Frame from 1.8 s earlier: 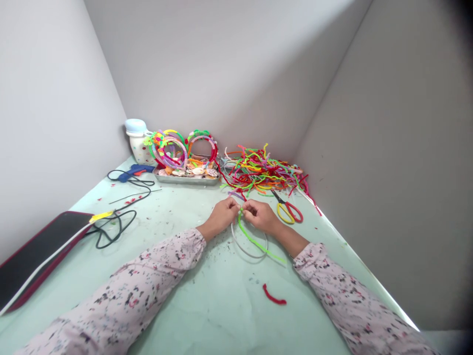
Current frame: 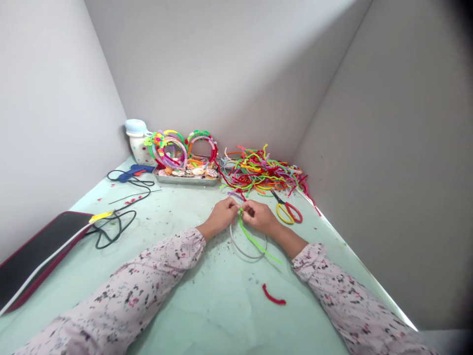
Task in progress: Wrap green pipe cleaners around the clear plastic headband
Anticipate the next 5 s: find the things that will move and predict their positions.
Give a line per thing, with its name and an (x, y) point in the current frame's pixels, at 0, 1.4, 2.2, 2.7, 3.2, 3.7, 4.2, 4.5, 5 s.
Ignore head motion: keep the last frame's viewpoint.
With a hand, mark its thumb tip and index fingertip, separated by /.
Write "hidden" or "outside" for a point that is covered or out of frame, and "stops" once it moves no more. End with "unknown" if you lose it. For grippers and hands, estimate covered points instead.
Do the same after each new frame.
clear plastic headband: (251, 257) (251, 256) (253, 251) (254, 251) (254, 251) (253, 252) (250, 242) (248, 246) (250, 249)
green pipe cleaner: (256, 244) (259, 240) (261, 239) (262, 241) (263, 240) (263, 239) (260, 229) stops

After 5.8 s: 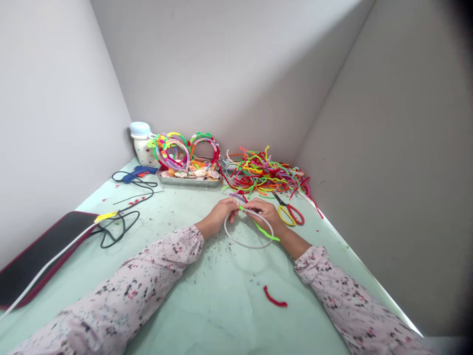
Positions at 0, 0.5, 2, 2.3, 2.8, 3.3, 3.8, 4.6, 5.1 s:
clear plastic headband: (249, 248) (247, 248) (246, 254) (246, 256) (242, 256) (245, 246) (244, 244) (242, 254) (246, 257)
green pipe cleaner: (259, 228) (259, 230) (246, 207) (253, 203) (259, 202) (255, 195) (253, 192) (252, 189) (257, 193)
right hand: (245, 212)/(241, 209) (248, 212)/(241, 209) (247, 209)/(244, 204) (250, 205)/(248, 200) (262, 199)/(261, 185) (259, 198)/(260, 186) (260, 197)/(258, 197) (245, 205)/(240, 208) (246, 203)/(243, 209)

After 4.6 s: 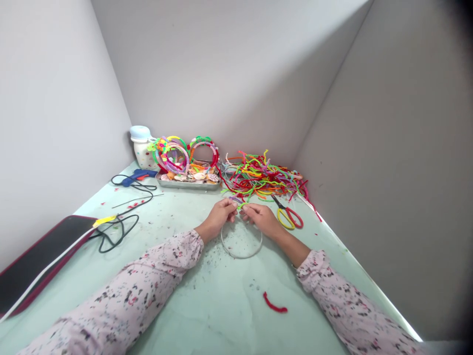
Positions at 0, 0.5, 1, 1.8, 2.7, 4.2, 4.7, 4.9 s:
green pipe cleaner: (251, 192) (256, 196) (258, 201) (259, 202) (260, 199) stops
left hand: (239, 204)/(236, 208) (241, 207)/(238, 213) (242, 207)/(238, 214) stops

